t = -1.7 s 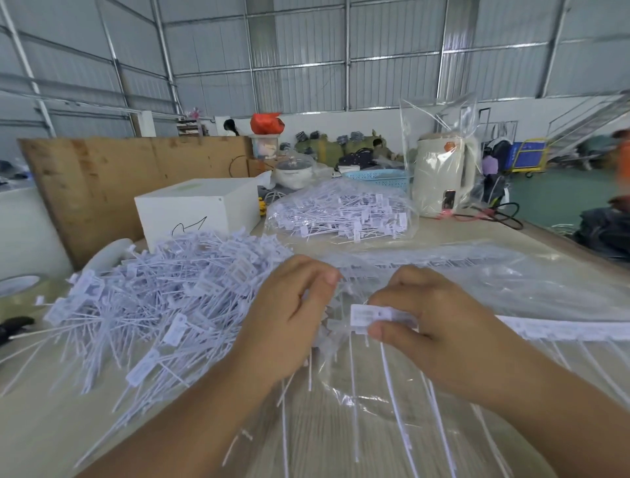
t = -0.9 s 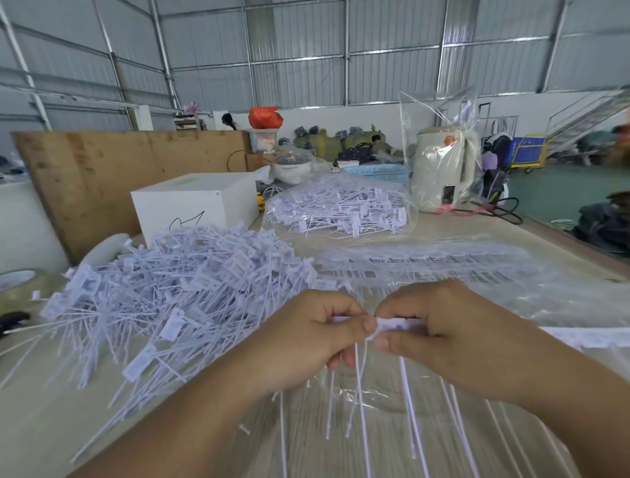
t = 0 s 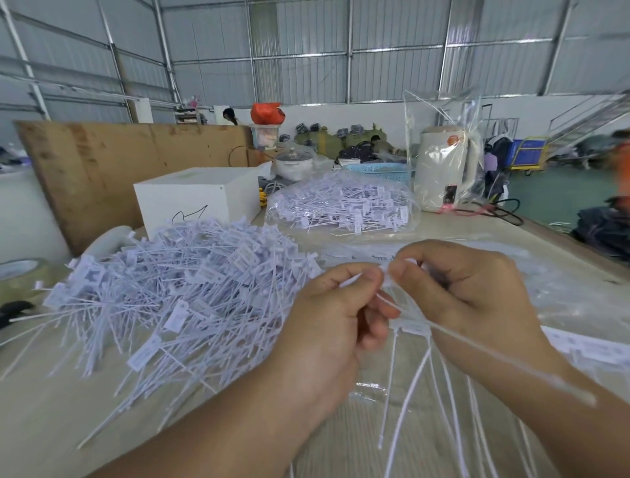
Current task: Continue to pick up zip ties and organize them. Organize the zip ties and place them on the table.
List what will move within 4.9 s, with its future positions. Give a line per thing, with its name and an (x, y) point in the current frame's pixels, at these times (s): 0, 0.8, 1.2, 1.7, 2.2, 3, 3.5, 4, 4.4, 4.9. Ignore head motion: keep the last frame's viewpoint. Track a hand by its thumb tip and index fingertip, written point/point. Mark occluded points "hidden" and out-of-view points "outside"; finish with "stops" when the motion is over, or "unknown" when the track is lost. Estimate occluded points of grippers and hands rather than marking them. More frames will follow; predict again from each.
bunch of white zip ties: (384, 279) (380, 304) (378, 302) (369, 315) (374, 270) (375, 307) (340, 264) (370, 305) (366, 267) (296, 255)
left hand: (383, 273)/(390, 280) (395, 298)/(397, 309) (372, 303)/(376, 312) (375, 306)/(390, 309) (358, 263)/(375, 259) (371, 292)/(390, 294) (337, 260)/(352, 251) (374, 297)/(390, 296) (356, 263)/(370, 249) (288, 248)/(293, 236)
right hand: (393, 263)/(392, 286) (387, 289)/(374, 295) (382, 308)/(397, 326) (372, 317)/(400, 342) (392, 262)/(416, 297) (382, 318)/(380, 305) (417, 243)/(428, 269) (368, 317)/(363, 293) (387, 265)/(411, 295) (416, 238)/(438, 285)

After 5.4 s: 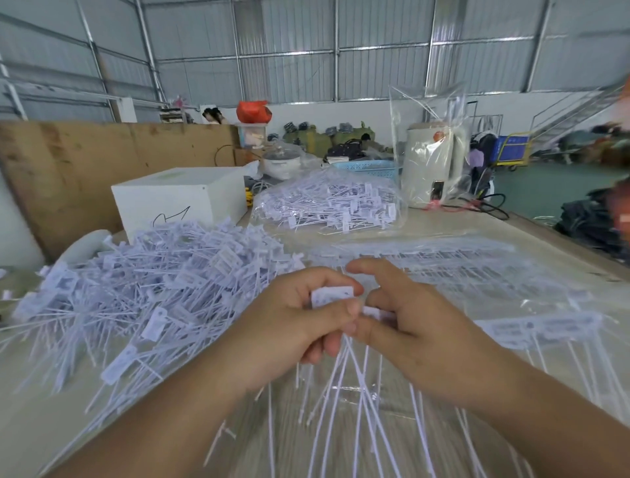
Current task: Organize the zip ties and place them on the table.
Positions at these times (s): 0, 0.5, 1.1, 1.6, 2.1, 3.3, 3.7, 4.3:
bunch of white zip ties: (343, 304) (341, 293) (355, 301) (348, 302) (335, 262) (345, 280) (342, 284) (339, 290)
left hand: (360, 305)/(369, 296) (346, 281)/(354, 271) (354, 277)/(365, 280) (350, 285)/(357, 287) (335, 254)/(332, 238) (354, 279)/(351, 266) (363, 283)/(351, 268) (363, 298)/(355, 272)
right hand: (339, 322)/(334, 272) (358, 303)/(392, 323) (345, 321)/(338, 256) (361, 327)/(391, 335) (367, 245)/(407, 284) (362, 293)/(402, 318) (357, 308)/(347, 248) (348, 329)/(341, 252)

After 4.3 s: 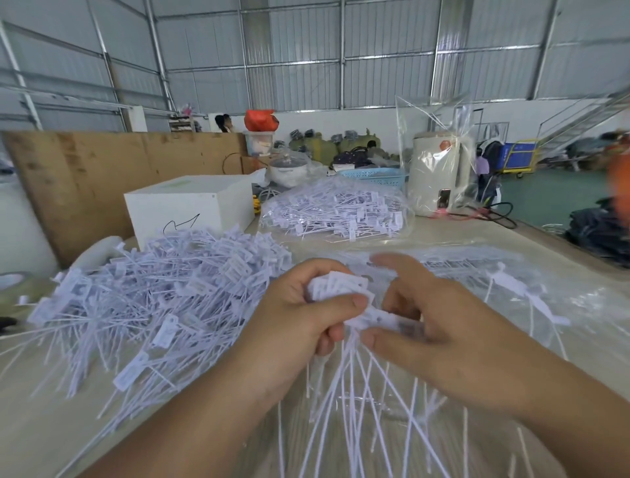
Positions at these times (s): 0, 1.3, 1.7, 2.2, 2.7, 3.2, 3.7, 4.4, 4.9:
bunch of white zip ties: (350, 301) (359, 298) (347, 297) (336, 284) (334, 280) (339, 279) (362, 294) (353, 287) (324, 270)
left hand: (375, 309)/(366, 283) (386, 313)/(359, 251) (367, 340)/(364, 282) (368, 299)/(354, 278) (364, 288)/(351, 284) (365, 281)/(355, 282) (402, 313)/(387, 301) (391, 292)/(394, 292) (334, 307)/(337, 259)
right hand: (360, 340)/(352, 263) (355, 308)/(341, 299) (349, 328)/(349, 258) (345, 325)/(354, 364) (351, 313)/(353, 348) (361, 299)/(366, 296) (362, 329)/(370, 353) (384, 272)/(380, 276) (400, 270)/(372, 285)

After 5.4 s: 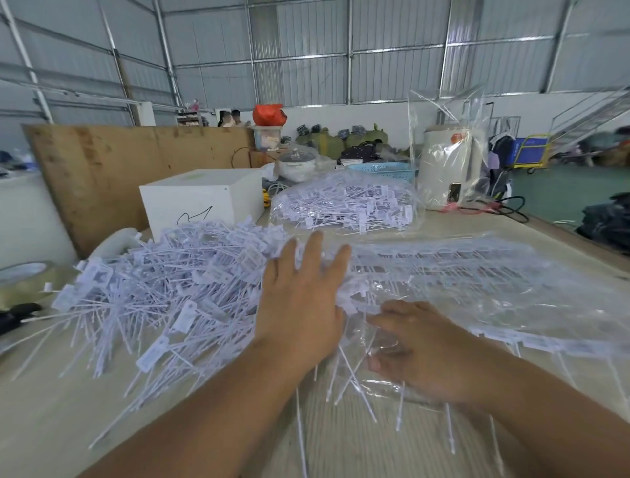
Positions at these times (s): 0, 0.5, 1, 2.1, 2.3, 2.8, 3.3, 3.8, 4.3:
bunch of white zip ties: (346, 294) (313, 287) hidden hidden hidden hidden hidden hidden hidden
bunch of white zip ties: (512, 338) (512, 338) (512, 338) (512, 338) (512, 338) (383, 315) (389, 310) (382, 325) (371, 302)
clear plastic bag of zip tie strips: (458, 278) (458, 279) (460, 275) (474, 273) (481, 278) (489, 279) stops
left hand: (340, 302)/(346, 238) (320, 295)/(321, 274) (330, 288)/(333, 278) (323, 263)/(342, 246) (370, 288)/(380, 291) (355, 318)/(368, 323) (367, 300)/(367, 321) (372, 311)/(376, 309) (356, 275)/(379, 290)
right hand: (361, 354)/(358, 313) (405, 354)/(414, 367) (368, 321)/(361, 327) (383, 313)/(387, 318) (392, 314)/(410, 339) (381, 335)/(376, 299) (397, 315)/(393, 319) (373, 350)/(378, 343) (380, 281)/(428, 319)

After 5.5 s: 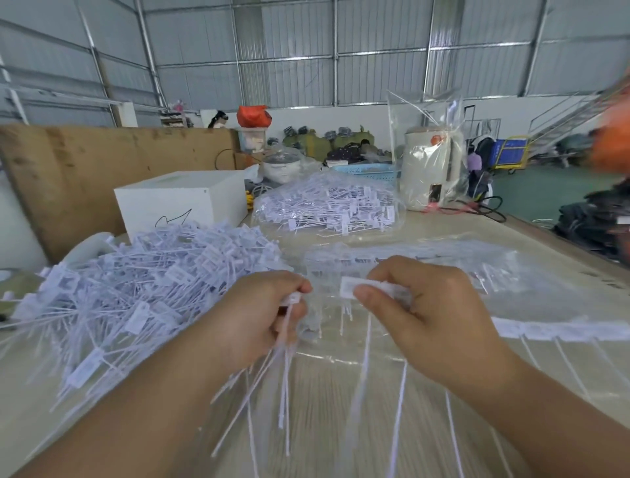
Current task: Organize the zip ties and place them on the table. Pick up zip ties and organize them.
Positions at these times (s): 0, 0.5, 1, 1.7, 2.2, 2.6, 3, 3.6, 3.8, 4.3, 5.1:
bunch of white zip ties: (354, 290) (363, 308) (364, 309) (352, 300) (358, 300) (315, 269) (353, 302) (338, 297) (342, 296) (326, 260) (344, 255)
left hand: (304, 283)/(309, 291) (364, 306)/(358, 323) (352, 306)/(352, 320) (350, 292)/(365, 310) (352, 311)/(360, 317) (308, 268)/(320, 273) (346, 292)/(364, 297) (352, 306)/(349, 300) (351, 312)/(348, 305) (322, 275)/(326, 270) (345, 275)/(345, 272)
right hand: (359, 286)/(366, 296) (336, 322)/(364, 318) (347, 327)/(370, 338) (335, 326)/(333, 273) (350, 329)/(379, 338) (374, 261)/(382, 277) (336, 319)/(337, 279) (357, 323)/(371, 332) (352, 323)/(374, 334) (361, 290)/(366, 265) (349, 296)/(372, 315)

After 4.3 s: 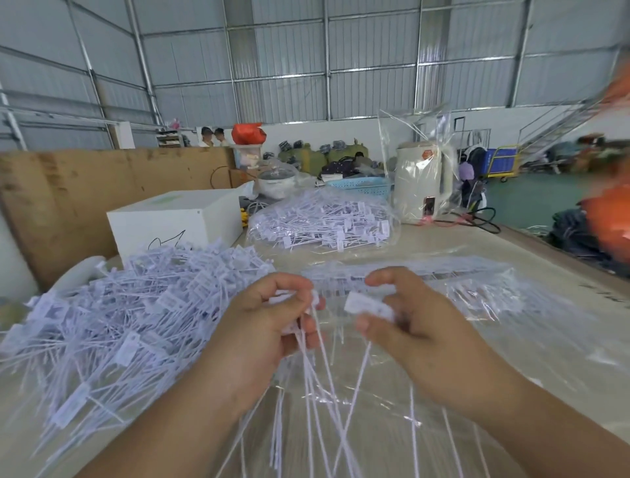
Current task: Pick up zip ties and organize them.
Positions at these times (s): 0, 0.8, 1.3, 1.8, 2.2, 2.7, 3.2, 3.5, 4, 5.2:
bunch of white zip ties: (311, 304) (334, 309) (339, 337) (328, 334) (317, 308) (331, 342) (333, 328) (319, 304) (332, 327) (313, 301)
left hand: (315, 302)/(319, 296) (339, 302)/(338, 298) (367, 331)/(356, 325) (348, 334)/(342, 329) (322, 284)/(321, 293) (352, 316)/(353, 323) (350, 323)/(343, 318) (325, 295)/(327, 290) (366, 339)/(354, 317) (319, 294)/(314, 286)
right hand: (355, 316)/(359, 290) (343, 322)/(367, 342) (331, 356)/(332, 279) (340, 356)/(365, 370) (336, 311)/(359, 334) (324, 352)/(332, 277) (348, 350)/(379, 362) (380, 270)/(390, 301) (330, 351)/(323, 296) (328, 325)/(328, 280)

